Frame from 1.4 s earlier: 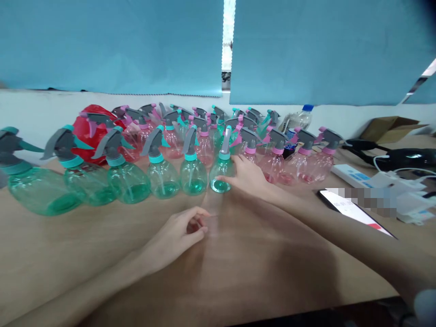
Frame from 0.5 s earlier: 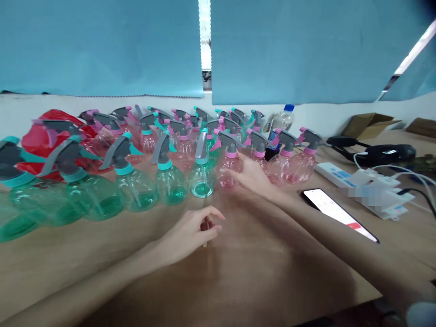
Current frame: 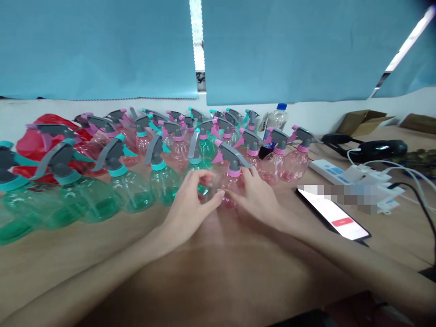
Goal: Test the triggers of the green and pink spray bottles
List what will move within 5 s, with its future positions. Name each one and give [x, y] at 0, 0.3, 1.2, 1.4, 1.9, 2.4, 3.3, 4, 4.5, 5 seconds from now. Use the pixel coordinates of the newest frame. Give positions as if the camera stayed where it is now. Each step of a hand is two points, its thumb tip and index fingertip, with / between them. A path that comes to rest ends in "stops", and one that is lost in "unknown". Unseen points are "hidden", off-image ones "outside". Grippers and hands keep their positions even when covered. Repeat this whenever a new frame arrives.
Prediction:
pink spray bottle with grey head: [232, 181] [234, 205] [198, 216] [197, 212] [202, 208] [202, 207] hidden hidden [202, 207] [202, 207]
left hand: [221, 192]/[216, 181] [249, 195]/[234, 166] [210, 199]/[217, 191] [210, 199]/[212, 195] [216, 203]/[220, 181] [215, 206]/[222, 176] unknown
right hand: [224, 188]/[235, 174] [221, 234]/[235, 201] [233, 230]/[226, 204] [233, 228]/[225, 202] [233, 228]/[225, 200] unknown

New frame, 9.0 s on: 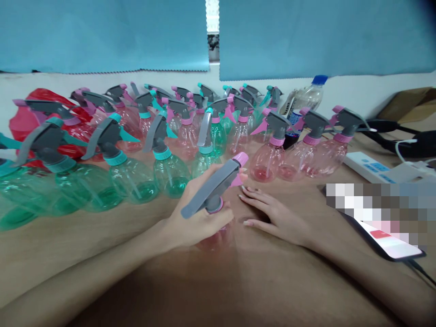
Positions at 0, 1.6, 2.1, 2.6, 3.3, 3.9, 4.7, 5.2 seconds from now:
pink spray bottle with grey head: [215, 211] [215, 211] [217, 209] [220, 208] [258, 190] [244, 164] [245, 150] [245, 150]

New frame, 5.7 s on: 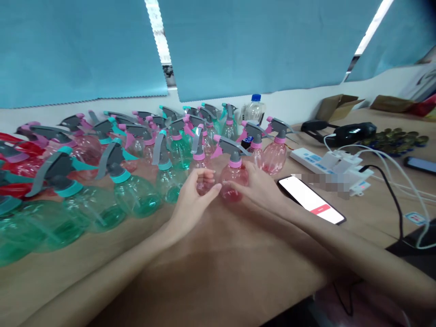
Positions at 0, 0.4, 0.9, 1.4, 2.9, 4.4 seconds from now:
pink spray bottle with grey head: [234, 174] [234, 197] [202, 211] hidden [184, 215] [180, 215]
left hand: [219, 185]/[214, 176] [241, 190]/[229, 170] [215, 193]/[214, 172] unknown
right hand: [226, 182]/[235, 168] [219, 221]/[236, 193] [203, 245]/[211, 215] [215, 227]/[211, 207] [219, 231]/[210, 210] [220, 231]/[212, 210]

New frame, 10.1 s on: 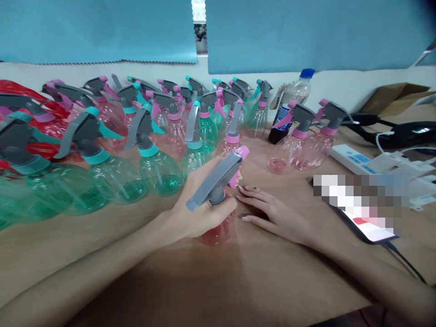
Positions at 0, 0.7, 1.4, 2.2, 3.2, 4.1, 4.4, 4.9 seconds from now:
pink spray bottle with grey head: [217, 203] [218, 201] [218, 201] hidden [220, 203] [280, 162] [271, 155] [261, 144]
left hand: [225, 196]/[237, 183] [228, 197]/[241, 170] [228, 198]/[242, 171] unknown
right hand: [246, 221]/[235, 197] [246, 220]/[235, 196] [246, 221]/[235, 196] [245, 220]/[235, 197] [247, 219]/[238, 197] [271, 188]/[277, 163] [264, 174]/[270, 151] [257, 158]/[262, 138]

